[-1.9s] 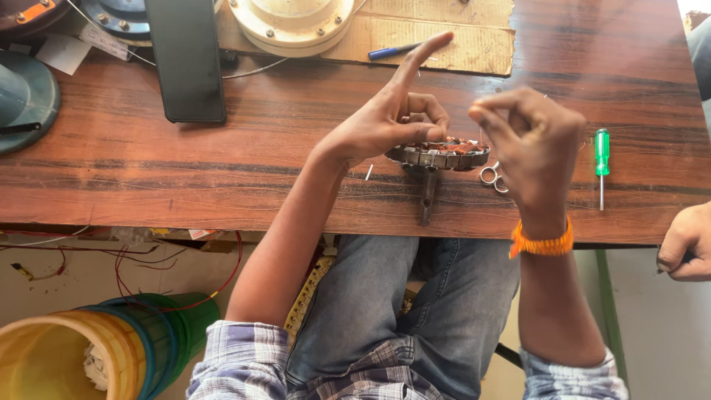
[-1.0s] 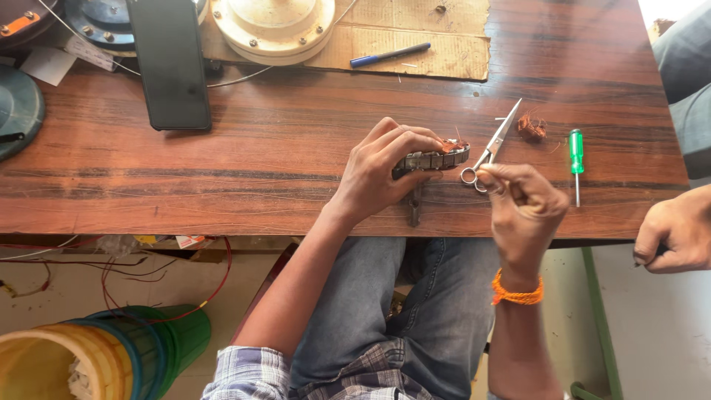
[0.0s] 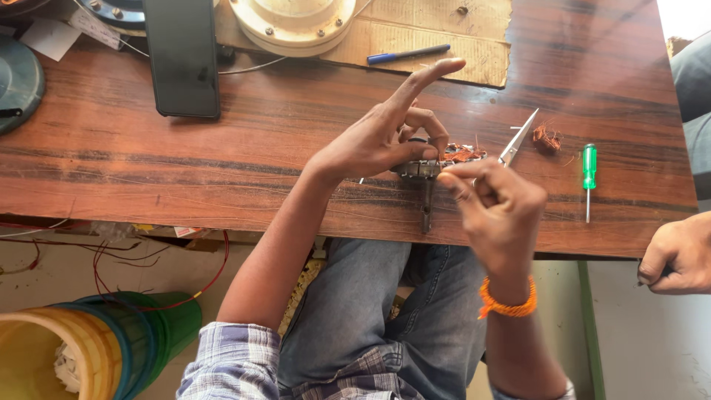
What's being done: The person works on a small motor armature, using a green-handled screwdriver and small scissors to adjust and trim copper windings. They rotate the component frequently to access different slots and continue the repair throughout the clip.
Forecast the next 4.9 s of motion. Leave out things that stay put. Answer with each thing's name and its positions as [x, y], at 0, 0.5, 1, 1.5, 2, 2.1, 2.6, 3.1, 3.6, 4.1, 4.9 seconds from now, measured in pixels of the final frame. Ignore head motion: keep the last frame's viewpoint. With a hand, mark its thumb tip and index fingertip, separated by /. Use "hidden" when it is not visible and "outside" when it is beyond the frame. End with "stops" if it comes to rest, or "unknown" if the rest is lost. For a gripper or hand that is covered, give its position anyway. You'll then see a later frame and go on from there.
left hand: [435, 161]/[447, 56] [435, 162]/[455, 92] [461, 185]/[458, 156] [473, 188]/[450, 101] [439, 160]/[447, 68] [435, 161]/[447, 76] [453, 198]/[473, 139] [446, 180]/[453, 154] [449, 192]/[450, 155] [449, 179]/[451, 152] [442, 149]/[436, 51]
right hand: [446, 177]/[450, 171] [423, 195]/[429, 189] [509, 177]/[515, 176] [469, 123]/[469, 119] [443, 178]/[450, 176] [438, 187]/[447, 187] [453, 195]/[456, 200] [483, 167]/[492, 164] [468, 200]/[466, 194] [487, 163]/[488, 159] [453, 129]/[448, 125]

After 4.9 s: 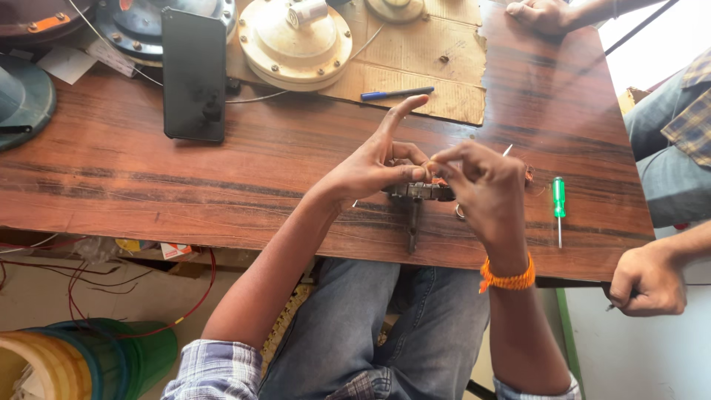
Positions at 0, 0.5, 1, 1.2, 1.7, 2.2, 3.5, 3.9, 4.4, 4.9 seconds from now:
motor armature with copper windings and shaft: [424, 189] [424, 188] [431, 190] [436, 193] [428, 196] [425, 193] [439, 195] [424, 194] stops
left hand: [429, 176]/[423, 93] [419, 178]/[432, 101] [423, 195]/[443, 137] [441, 213]/[451, 173] [443, 209]/[435, 186] [430, 181]/[417, 100] [444, 211]/[446, 181] [432, 206]/[435, 182] [434, 208]/[433, 182] [431, 176]/[415, 99]
right hand: [438, 159]/[434, 156] [411, 209]/[417, 207] [423, 221]/[424, 219] [450, 217]/[454, 216] [453, 180]/[457, 182] [435, 161]/[444, 159] [467, 216]/[470, 213] [459, 186]/[466, 187] [446, 161]/[451, 161] [434, 150]/[441, 149]

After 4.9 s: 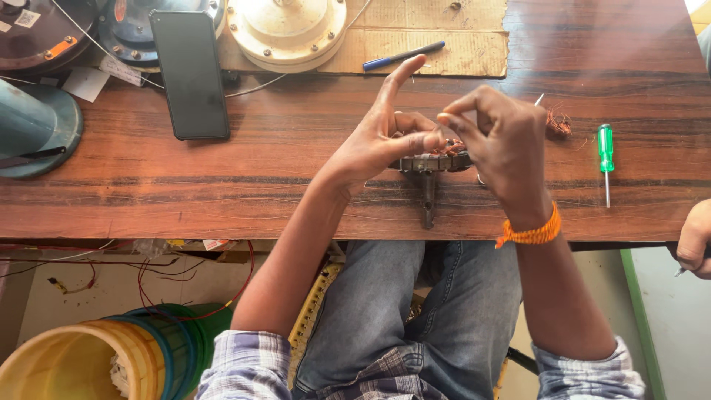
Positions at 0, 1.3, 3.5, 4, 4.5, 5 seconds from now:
motor armature with copper windings and shaft: [433, 160] [441, 160] hidden [398, 153] [436, 165] [430, 162]
left hand: [437, 142]/[417, 56] [444, 176]/[444, 150] unknown
right hand: [443, 111]/[450, 109] [472, 134]/[476, 134] [407, 182]/[403, 169] [414, 187]/[413, 179] [475, 189]/[468, 187] [455, 135]/[452, 130]

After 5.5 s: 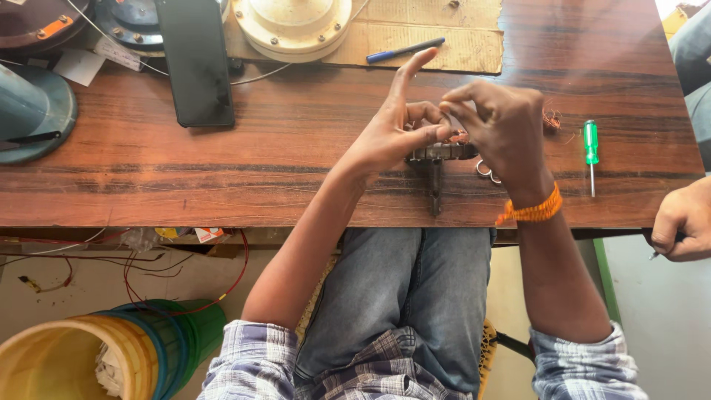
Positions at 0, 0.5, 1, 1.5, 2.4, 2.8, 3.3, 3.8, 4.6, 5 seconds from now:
left hand: [446, 132]/[426, 55] [437, 143]/[453, 103] [453, 164]/[454, 132] [450, 166]/[452, 133] [434, 141]/[441, 54] [446, 167]/[458, 118] [454, 163]/[450, 139] [455, 125]/[430, 53] [439, 130]/[450, 92] [438, 126]/[446, 99]
right hand: [443, 101]/[448, 97] [435, 169]/[437, 167] [472, 167]/[477, 169] [472, 126]/[470, 123] [436, 167]/[442, 164] [459, 175]/[458, 175] [474, 134]/[476, 131] [451, 106]/[457, 102] stops

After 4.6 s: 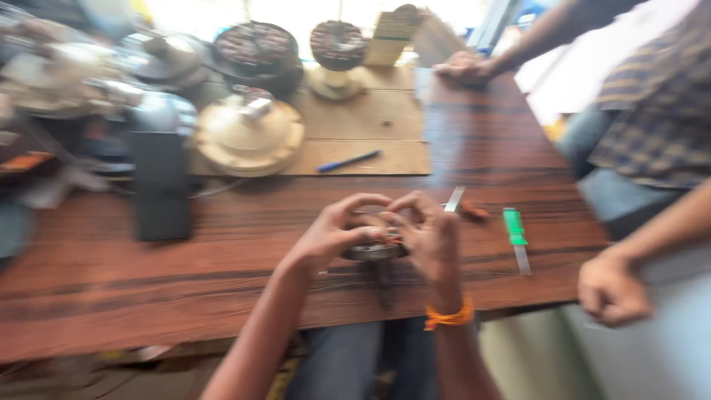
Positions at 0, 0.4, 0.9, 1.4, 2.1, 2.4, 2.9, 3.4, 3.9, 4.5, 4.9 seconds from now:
motor armature with copper windings and shaft: [378, 246] [376, 249] [373, 247] [376, 248] [375, 246] [376, 245] [377, 243] [386, 246] [386, 245] [394, 250] [389, 253]
left hand: [378, 235]/[386, 200] [378, 231]/[384, 206] [373, 232]/[378, 208] [370, 235]/[374, 223] [372, 231]/[377, 219] [374, 230]/[379, 216] [376, 230]/[383, 212] [378, 245]/[381, 192] [388, 260]/[389, 218] [394, 265]/[393, 243] [402, 262]/[375, 210]
right hand: [387, 213]/[393, 210] [384, 211]/[391, 210] [388, 215]/[396, 214] [401, 230]/[403, 229] [396, 231]/[393, 225] [397, 232]/[395, 224] [402, 231]/[402, 224] [402, 256]/[404, 248] [391, 279]/[395, 277] [429, 245]/[433, 245] [397, 213]/[400, 212]

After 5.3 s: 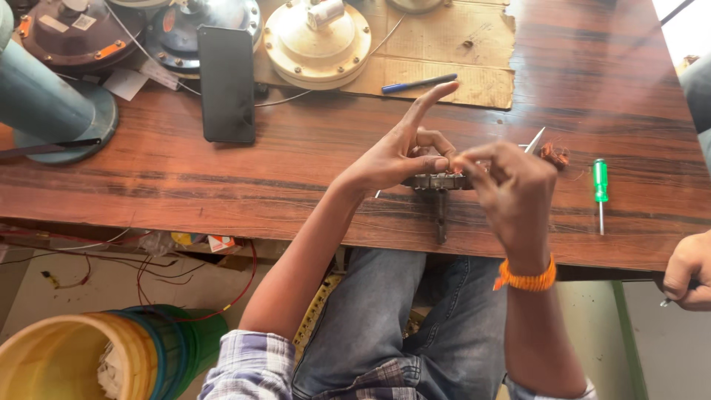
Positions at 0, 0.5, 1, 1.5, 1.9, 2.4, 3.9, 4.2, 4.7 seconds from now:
motor armature with copper windings and shaft: [440, 179] [447, 177] [457, 181] [458, 181] [450, 180] [453, 177] [447, 176] stops
left hand: [451, 169]/[449, 82] [447, 171]/[452, 93] [459, 195]/[461, 168] [469, 195]/[463, 161] [461, 168]/[445, 85] [445, 173]/[445, 106] [454, 163]/[433, 90] [446, 166]/[442, 73] [432, 163]/[439, 83]
right hand: [458, 157]/[465, 155] [438, 206]/[442, 206] [502, 193]/[508, 191] [476, 141]/[482, 140] [467, 154]/[475, 150] [443, 194]/[452, 192] [458, 143]/[458, 136] [453, 157]/[458, 153] [430, 203]/[433, 203]

